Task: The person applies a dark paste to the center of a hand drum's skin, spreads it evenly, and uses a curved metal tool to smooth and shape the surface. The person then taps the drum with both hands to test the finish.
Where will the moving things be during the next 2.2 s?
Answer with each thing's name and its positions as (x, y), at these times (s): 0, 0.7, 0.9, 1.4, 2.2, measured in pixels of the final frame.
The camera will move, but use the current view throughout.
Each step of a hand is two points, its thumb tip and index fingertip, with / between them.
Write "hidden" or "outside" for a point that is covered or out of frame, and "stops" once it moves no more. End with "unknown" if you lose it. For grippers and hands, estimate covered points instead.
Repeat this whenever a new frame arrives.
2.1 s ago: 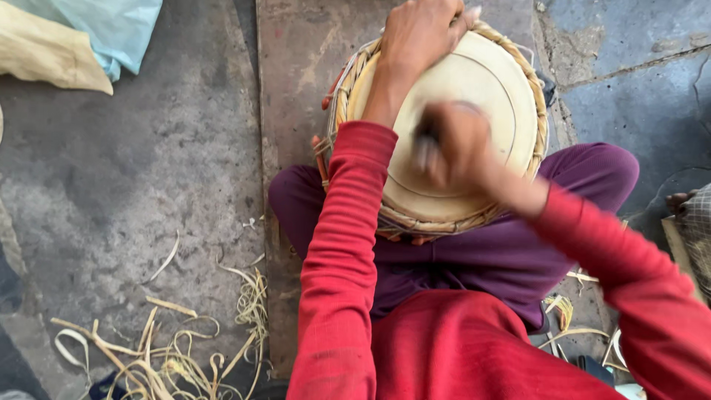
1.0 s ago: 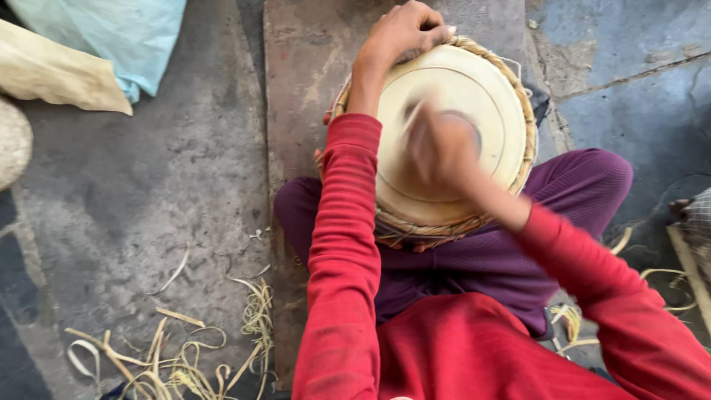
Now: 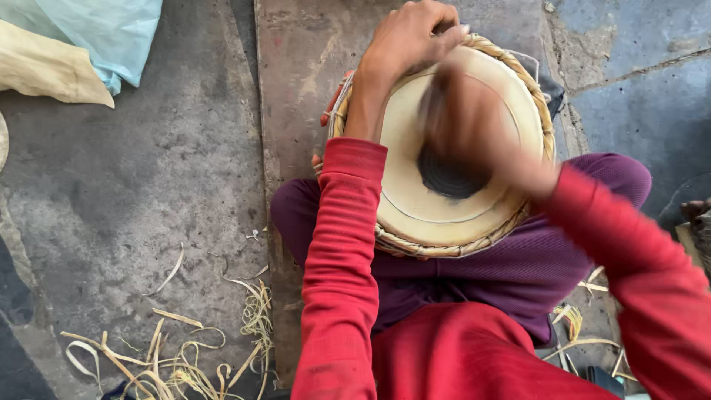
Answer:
small dark smoothing tool: (431, 102) (383, 248) (449, 65) (392, 231) (417, 141)
right hand: (444, 143)/(444, 118) (410, 197)/(415, 183) (436, 123)/(445, 108) (419, 196)/(422, 180) (419, 158)/(424, 140)

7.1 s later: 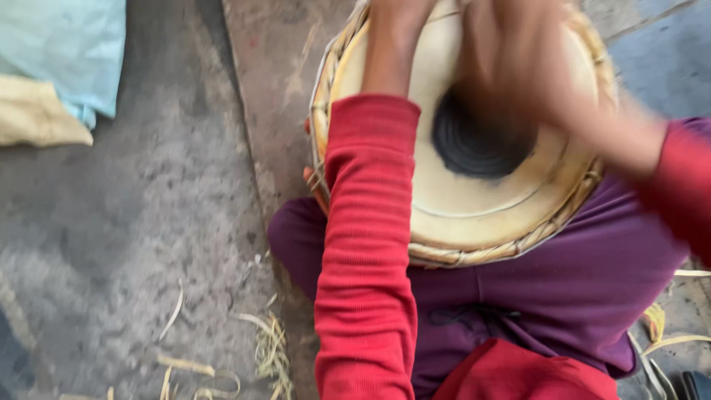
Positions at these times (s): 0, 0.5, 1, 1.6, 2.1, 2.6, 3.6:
hand drum with cream skin and black center: hidden hidden (450, 97) (427, 107) (415, 114) (411, 109) (406, 99)
small dark smoothing tool: hidden (432, 198) outside (413, 47) hidden hidden hidden
right hand: (478, 90)/(483, 71) (449, 155)/(446, 133) outside outside (557, 38)/(526, 22) (551, 33)/(533, 18) (547, 39)/(549, 19)

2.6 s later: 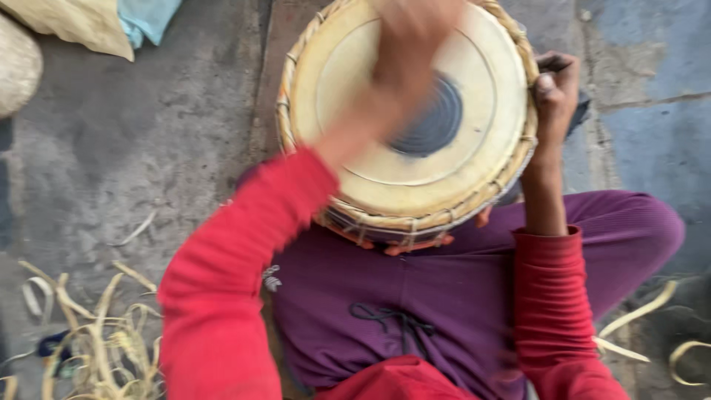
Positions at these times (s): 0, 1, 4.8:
hand drum with cream skin and black center: (409, 116) (409, 108) (422, 108)
left hand: (469, 70)/(477, 25) (464, 71)/(469, 52) unknown
right hand: (547, 81)/(539, 65) (546, 87)/(555, 71) (562, 121)/(556, 119)

